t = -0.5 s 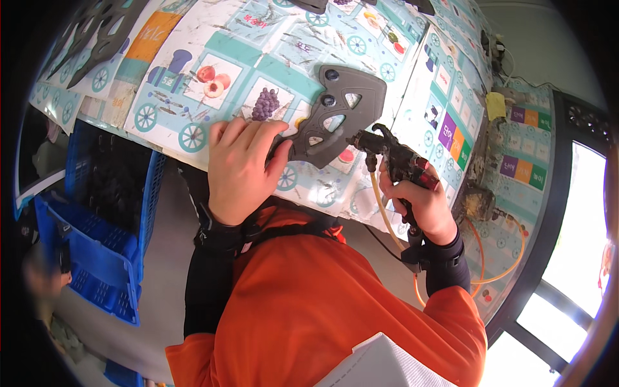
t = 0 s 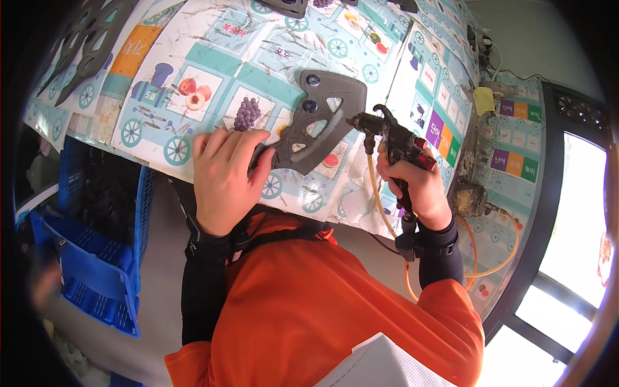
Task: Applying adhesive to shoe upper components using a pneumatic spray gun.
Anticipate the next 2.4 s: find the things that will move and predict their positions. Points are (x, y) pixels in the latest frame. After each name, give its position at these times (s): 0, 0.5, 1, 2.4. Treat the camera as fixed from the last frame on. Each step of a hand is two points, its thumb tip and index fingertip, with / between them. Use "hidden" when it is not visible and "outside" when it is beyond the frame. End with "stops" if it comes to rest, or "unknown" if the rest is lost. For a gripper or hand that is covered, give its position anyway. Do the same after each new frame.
black and red pneumatic spray gun: (399, 143) (400, 126) (388, 130) (377, 163)
right hand: (390, 170)/(380, 148) (391, 151)/(382, 137) (380, 151)/(371, 140) (366, 191)/(355, 165)

